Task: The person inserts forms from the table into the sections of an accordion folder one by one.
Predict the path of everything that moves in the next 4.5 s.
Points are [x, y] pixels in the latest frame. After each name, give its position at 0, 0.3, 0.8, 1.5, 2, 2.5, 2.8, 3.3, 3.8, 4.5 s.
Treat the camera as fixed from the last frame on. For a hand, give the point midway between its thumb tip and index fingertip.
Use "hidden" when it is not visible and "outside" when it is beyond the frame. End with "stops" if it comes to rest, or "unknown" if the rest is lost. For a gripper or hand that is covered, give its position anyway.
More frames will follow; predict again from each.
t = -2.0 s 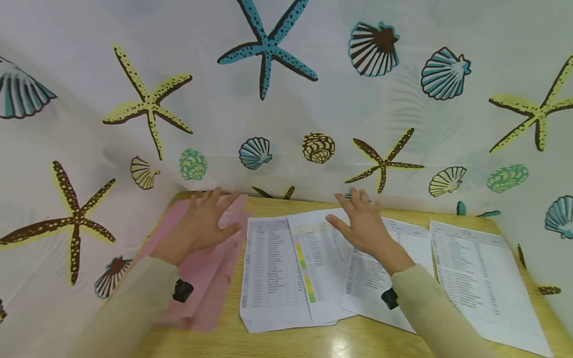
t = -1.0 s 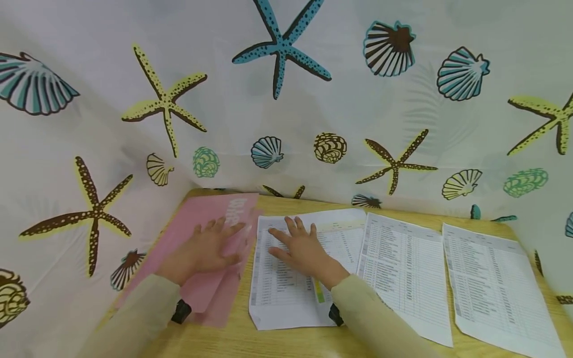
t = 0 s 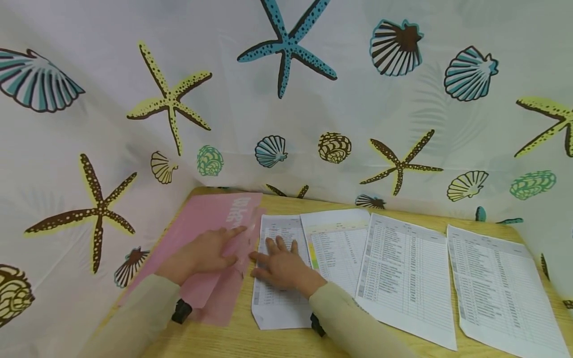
left hand: [232, 235] [228, 231] [222, 222] [209, 207] [210, 205] [199, 196] [194, 193] [183, 188] [188, 189] [196, 195]

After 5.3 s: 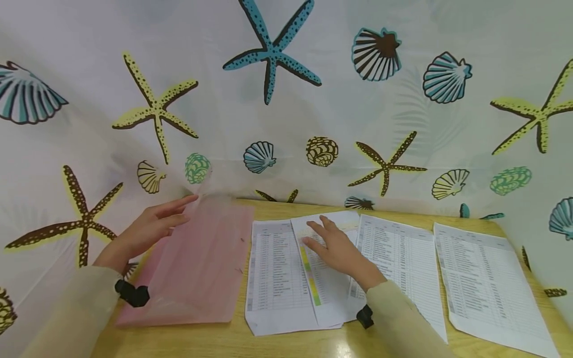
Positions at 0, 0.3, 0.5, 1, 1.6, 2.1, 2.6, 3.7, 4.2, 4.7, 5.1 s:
right hand: [289, 226] [312, 224] [324, 224] [356, 223] [384, 230] [400, 234] [415, 238] [408, 254] [405, 256] [404, 255] [406, 248]

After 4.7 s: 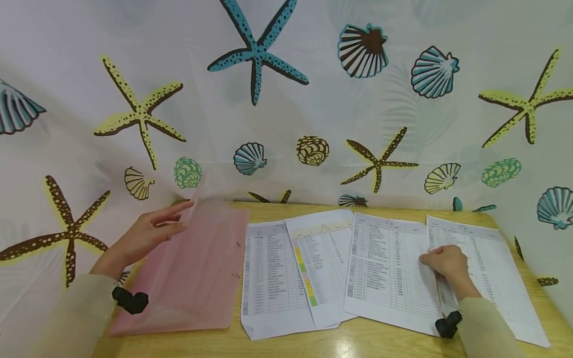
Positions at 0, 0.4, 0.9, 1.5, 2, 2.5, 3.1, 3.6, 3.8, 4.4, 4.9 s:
white printed form: [391, 267] [393, 265] [388, 263] [370, 256] [349, 248] [321, 241] [282, 240] [261, 241] [253, 241] [237, 243] [234, 238]
right hand: [398, 251] [400, 244] [398, 236] [378, 229] [359, 221] [335, 215] [302, 211] [283, 210] [276, 209] [261, 206] [259, 202]

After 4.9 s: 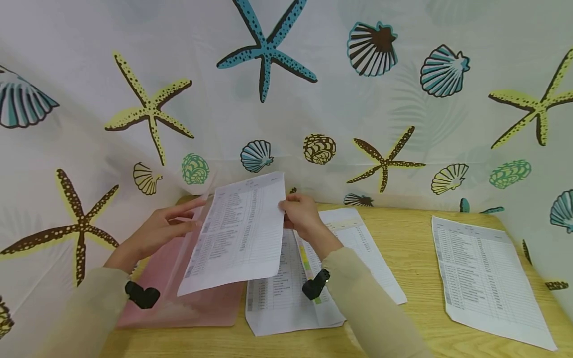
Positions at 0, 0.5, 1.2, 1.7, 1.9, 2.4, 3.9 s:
white printed form: [239, 233] [228, 240] [219, 242] [212, 243] [211, 243] [207, 244] [202, 246]
right hand: [265, 198] [254, 205] [240, 210] [232, 212] [230, 212] [223, 213] [211, 218]

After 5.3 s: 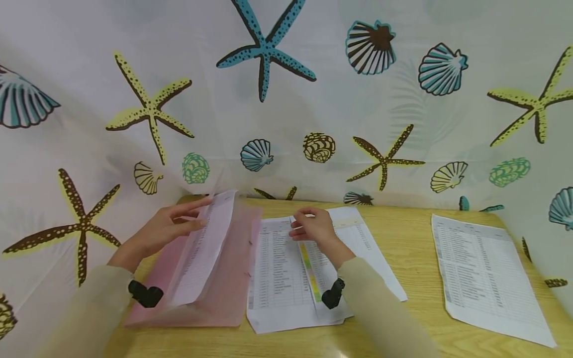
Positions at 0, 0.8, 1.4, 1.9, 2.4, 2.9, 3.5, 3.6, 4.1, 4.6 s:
right hand: [279, 209] [325, 213] [349, 220] [354, 227] [350, 236] [348, 243] [346, 241] [347, 240] [350, 235] [343, 239]

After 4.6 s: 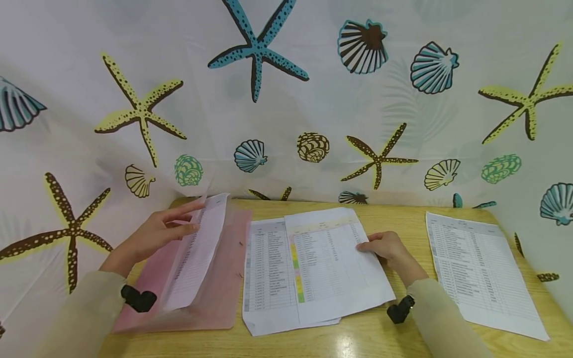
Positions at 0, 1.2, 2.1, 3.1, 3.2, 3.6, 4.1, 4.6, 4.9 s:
form with yellow and green highlights: [333, 260] [316, 246] [278, 245] [254, 243] [251, 243] [243, 243] [236, 244] [232, 246] [228, 247]
right hand: [339, 239] [327, 229] [294, 226] [276, 223] [274, 224] [266, 226] [261, 227] [254, 229] [250, 230]

